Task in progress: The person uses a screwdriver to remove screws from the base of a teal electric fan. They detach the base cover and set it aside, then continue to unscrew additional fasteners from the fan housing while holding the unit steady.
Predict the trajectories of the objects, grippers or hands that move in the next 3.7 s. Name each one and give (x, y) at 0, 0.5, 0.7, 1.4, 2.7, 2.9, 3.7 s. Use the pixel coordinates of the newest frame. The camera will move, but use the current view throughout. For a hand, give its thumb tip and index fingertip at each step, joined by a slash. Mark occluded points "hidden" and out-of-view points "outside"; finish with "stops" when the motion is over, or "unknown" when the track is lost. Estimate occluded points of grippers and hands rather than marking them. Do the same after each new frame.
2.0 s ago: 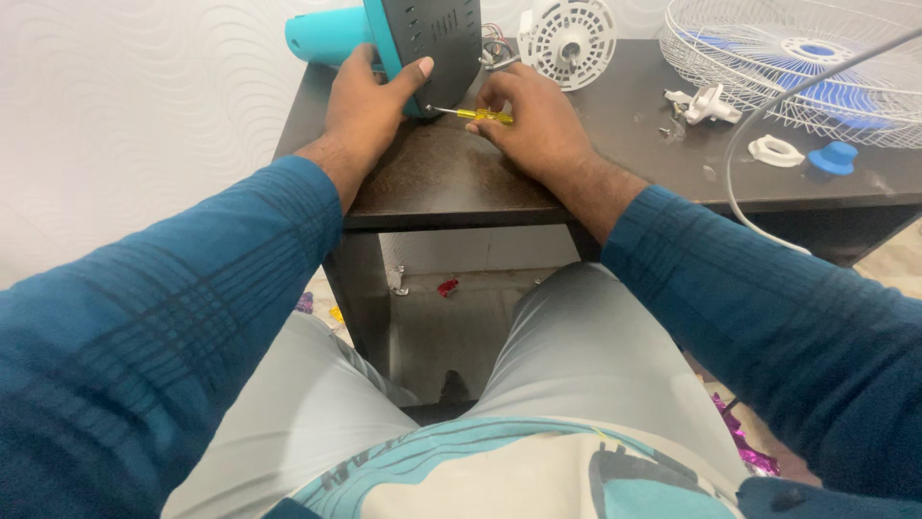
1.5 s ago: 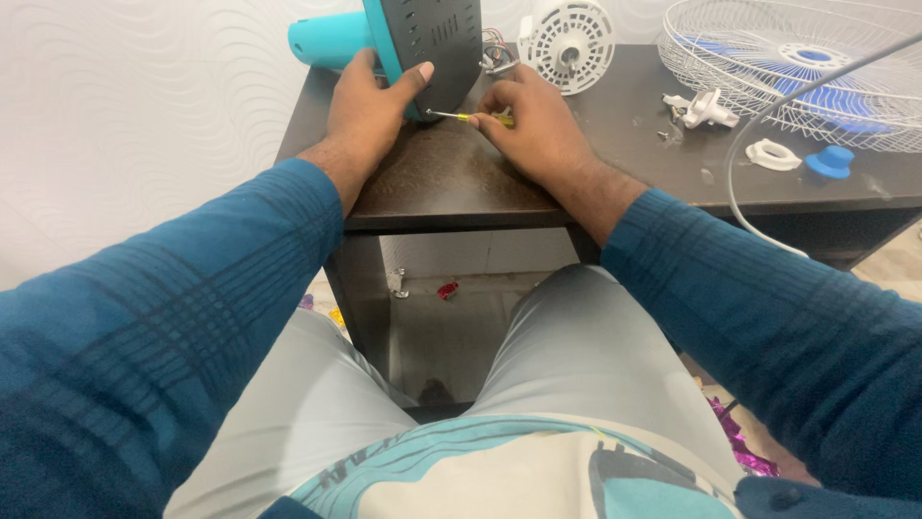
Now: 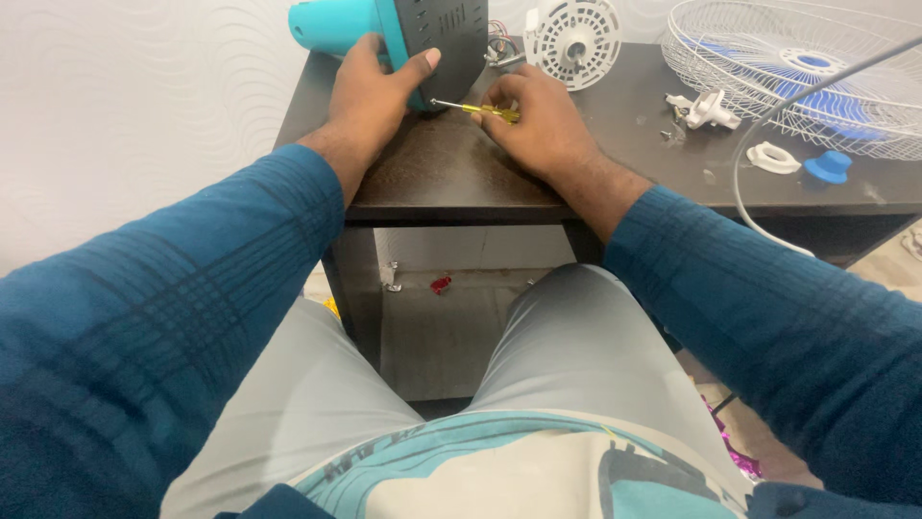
left hand: (432, 56)/(397, 45) (441, 57)/(388, 45) (440, 58)/(387, 46) (442, 56)/(392, 46) (441, 81)/(416, 50) stops

